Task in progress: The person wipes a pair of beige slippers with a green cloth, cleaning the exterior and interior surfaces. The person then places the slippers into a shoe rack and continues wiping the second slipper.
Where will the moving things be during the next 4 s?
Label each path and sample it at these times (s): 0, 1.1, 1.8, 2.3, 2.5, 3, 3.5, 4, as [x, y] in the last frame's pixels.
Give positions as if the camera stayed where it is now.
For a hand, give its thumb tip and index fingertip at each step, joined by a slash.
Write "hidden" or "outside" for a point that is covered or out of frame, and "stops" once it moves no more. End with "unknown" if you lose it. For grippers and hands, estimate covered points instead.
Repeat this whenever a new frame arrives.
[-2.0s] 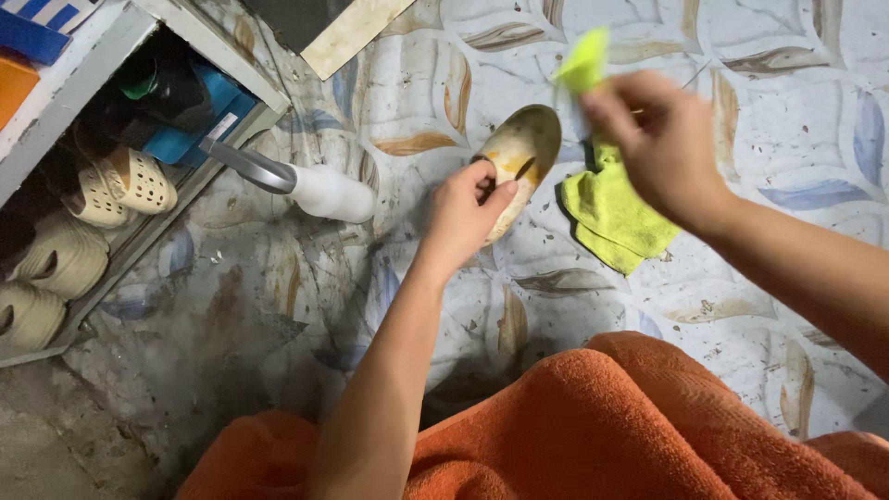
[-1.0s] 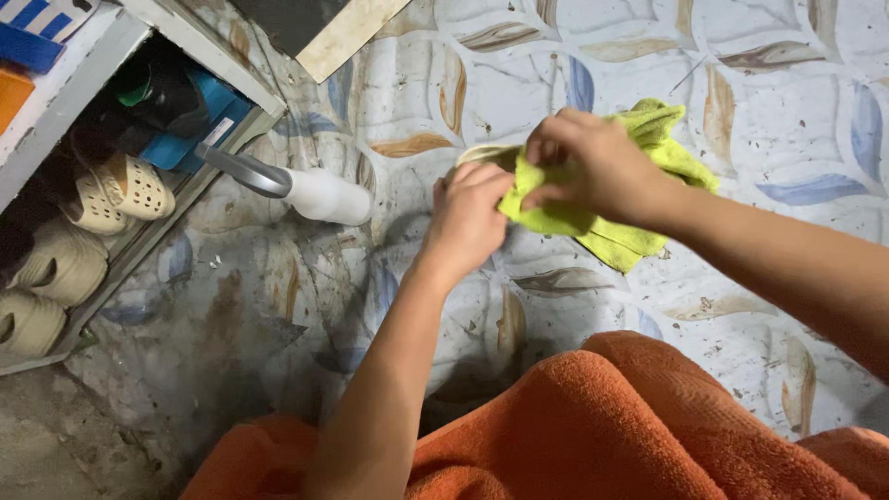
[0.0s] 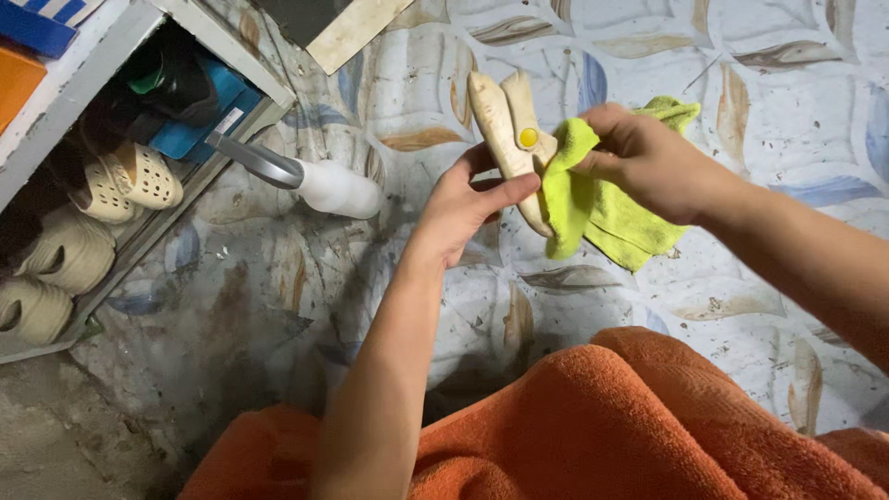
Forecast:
lime green cloth: [567, 189] [569, 178] [556, 180] [552, 172] [573, 183] [565, 190] [555, 186] [554, 186]
left hand: [531, 180]/[514, 142] [549, 182]/[523, 136] [520, 165]/[513, 140] [515, 160]/[516, 142] [529, 172]/[516, 138] [515, 164]/[513, 140] [494, 156]/[517, 151] [499, 154]/[516, 148]
right hand: [576, 164]/[557, 147] [566, 131]/[560, 153] [550, 163]/[550, 155] [544, 157]/[528, 146] [553, 139]/[553, 158] [541, 150]/[538, 161] [559, 156]/[541, 164] [543, 183]/[541, 166]

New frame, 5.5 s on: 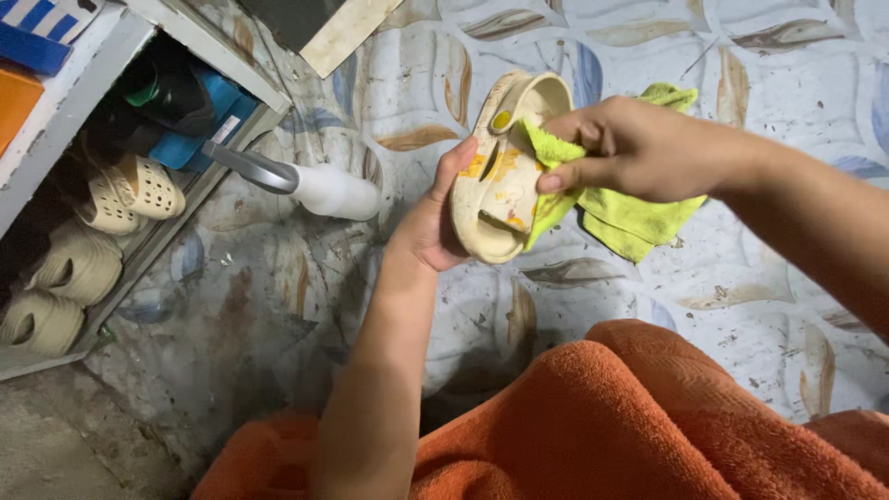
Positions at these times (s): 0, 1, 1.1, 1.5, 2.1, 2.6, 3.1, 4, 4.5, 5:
beige slipper with yellow decorations: [506, 167] [497, 171] [498, 168] [489, 152] [495, 140] [503, 155] [514, 168] [493, 186] [489, 185] [492, 171]
lime green cloth: [553, 172] [545, 163] [547, 163] [528, 180] [533, 168] [544, 167] [561, 167] [542, 185] [542, 181] [540, 170]
left hand: [461, 139]/[518, 146] [455, 128]/[526, 147] [457, 130]/[527, 147] [463, 138]/[526, 145] [473, 128]/[539, 137] [470, 128]/[540, 138] [475, 133]/[545, 139] [490, 242]/[496, 161] [478, 140]/[546, 152] [462, 135]/[531, 142]
right hand: [541, 191]/[524, 177] [546, 189]/[521, 164] [535, 189]/[519, 156] [499, 220]/[520, 141] [507, 191]/[525, 137] [519, 206]/[537, 146] [549, 219]/[550, 174] [546, 214]/[531, 190] [526, 155]/[559, 178] [535, 165]/[519, 158]

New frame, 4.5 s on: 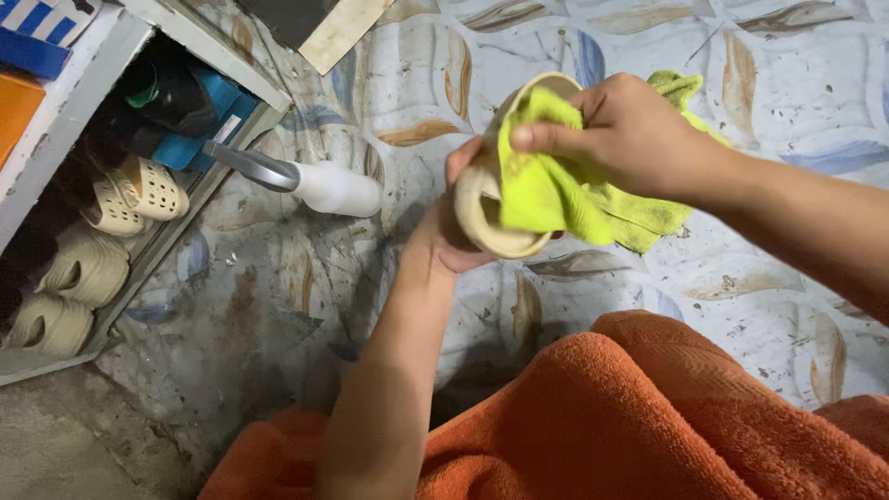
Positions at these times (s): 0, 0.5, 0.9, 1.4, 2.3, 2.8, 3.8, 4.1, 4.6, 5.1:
beige slipper with yellow decorations: [492, 178] [494, 163] [497, 150] [507, 136] [509, 91] [500, 97] [500, 103] [505, 103] [490, 92] [493, 92]
lime green cloth: [545, 172] [542, 160] [542, 158] [554, 145] [576, 140] [575, 134] [567, 141] [561, 136] [546, 130] [552, 130]
left hand: [480, 132]/[549, 143] [462, 127]/[533, 132] [457, 134]/[518, 137] [499, 134]/[534, 122] [501, 139]/[479, 65] [476, 140]/[470, 79] [453, 112]/[480, 85] [477, 121]/[474, 79] [465, 112]/[470, 82] [479, 120]/[459, 71]
right hand: [528, 146]/[563, 168] [537, 155]/[521, 149] [545, 170]/[527, 159] [536, 114]/[528, 127] [565, 116]/[550, 103] [557, 118]/[541, 104] [547, 174]/[544, 140] [519, 153]/[544, 122] [530, 147]/[542, 124] [534, 162]/[547, 131]

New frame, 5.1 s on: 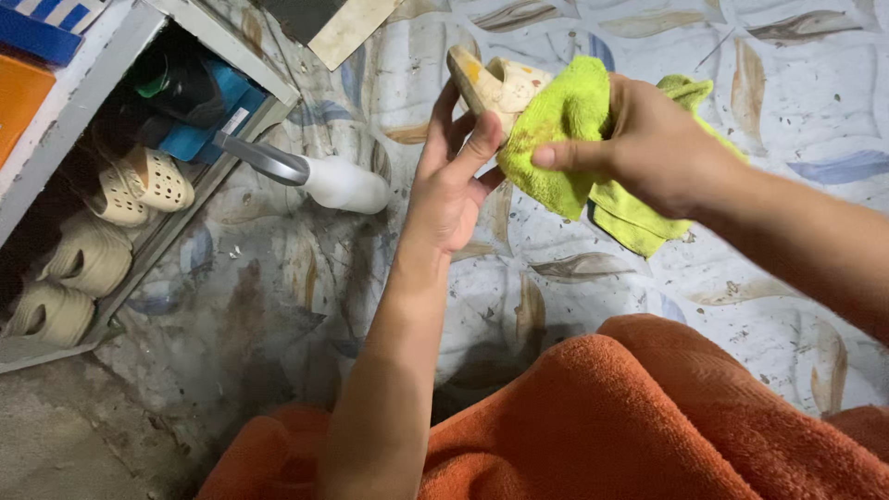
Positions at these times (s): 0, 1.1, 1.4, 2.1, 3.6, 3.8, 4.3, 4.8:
beige slipper with yellow decorations: [500, 94] [514, 92] [541, 157] [527, 151] [518, 139] [521, 133] [523, 133] [515, 129]
lime green cloth: [558, 133] [543, 152] [567, 143] [549, 136] [570, 86] [599, 135] [572, 139] [563, 127]
left hand: [486, 122]/[466, 73] [530, 177]/[495, 84] [535, 189]/[512, 93] [551, 192]/[487, 90] [549, 181]/[480, 69] [538, 189]/[477, 63] [551, 186]/[470, 65] [551, 191]/[483, 55]
right hand: [540, 164]/[554, 134] [544, 168]/[534, 105] [565, 85]/[572, 70] [532, 90]/[574, 78] [602, 64]/[613, 50] [598, 117]/[585, 108] [563, 120]/[585, 88] [569, 100]/[583, 71]

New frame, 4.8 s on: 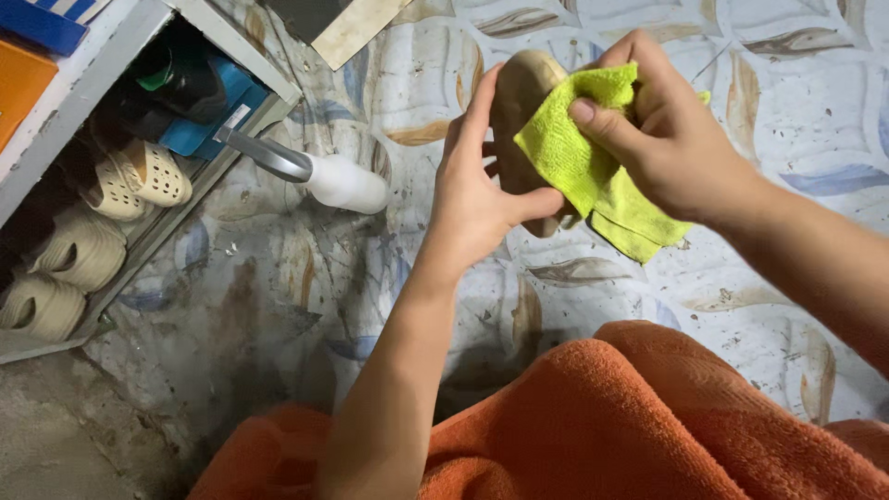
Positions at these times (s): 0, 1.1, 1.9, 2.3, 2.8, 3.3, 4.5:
beige slipper with yellow decorations: [525, 136] [512, 161] [424, 190] [195, 212] [133, 279] [135, 306] [100, 307]
lime green cloth: [572, 136] [553, 119] [449, 143] [248, 150] [132, 228] [156, 248] [122, 267]
left hand: [558, 198]/[498, 61] [535, 204]/[493, 65] [461, 225]/[412, 117] [266, 254]/[93, 109] [170, 292]/[45, 214] [195, 318]/[63, 242] [181, 314]/[19, 221]
right hand: [580, 110]/[594, 82] [555, 64]/[527, 70] [409, 83]/[407, 51] [183, 111]/[179, 95] [70, 201]/[74, 188] [100, 222]/[110, 210] [51, 237]/[52, 202]

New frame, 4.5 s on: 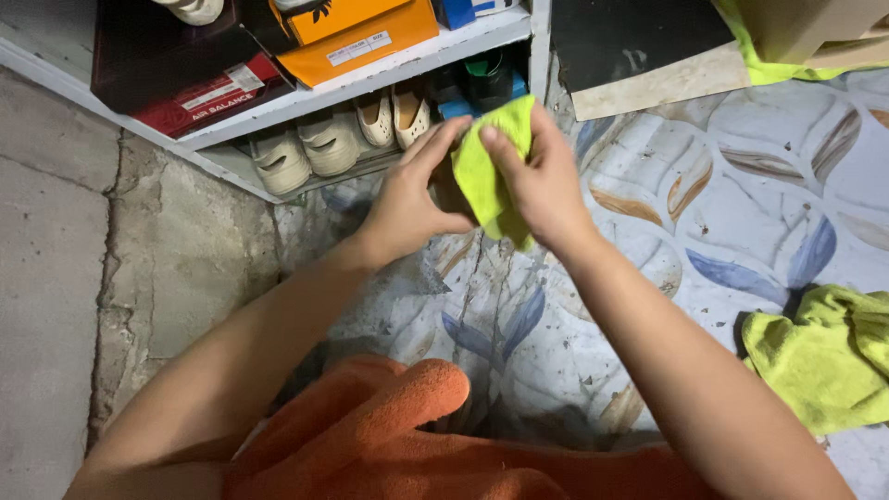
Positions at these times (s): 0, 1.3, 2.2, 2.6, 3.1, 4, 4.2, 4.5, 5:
beige slipper with yellow decorations: [450, 186] [420, 172] [430, 195] [451, 196] [448, 194] [443, 202] [445, 204] [421, 191] [436, 205]
lime green cloth: [492, 169] [494, 173] [491, 157] [495, 142] [481, 142] [493, 168] [482, 152] [453, 118] [470, 124]
left hand: [476, 220]/[468, 114] [379, 134]/[412, 130] [417, 140]/[438, 124] [437, 146]/[452, 125] [428, 140]/[439, 120] [444, 152]/[453, 127] [445, 149]/[452, 134] [411, 121]/[437, 130] [436, 150]/[438, 137]
right hand: [485, 131]/[489, 114] [475, 138]/[465, 135] [476, 127]/[487, 106] [507, 96]/[532, 80] [508, 115]/[533, 105] [485, 94]/[492, 86] [498, 88]/[537, 92] [442, 140]/[479, 92] [488, 114]/[488, 114]

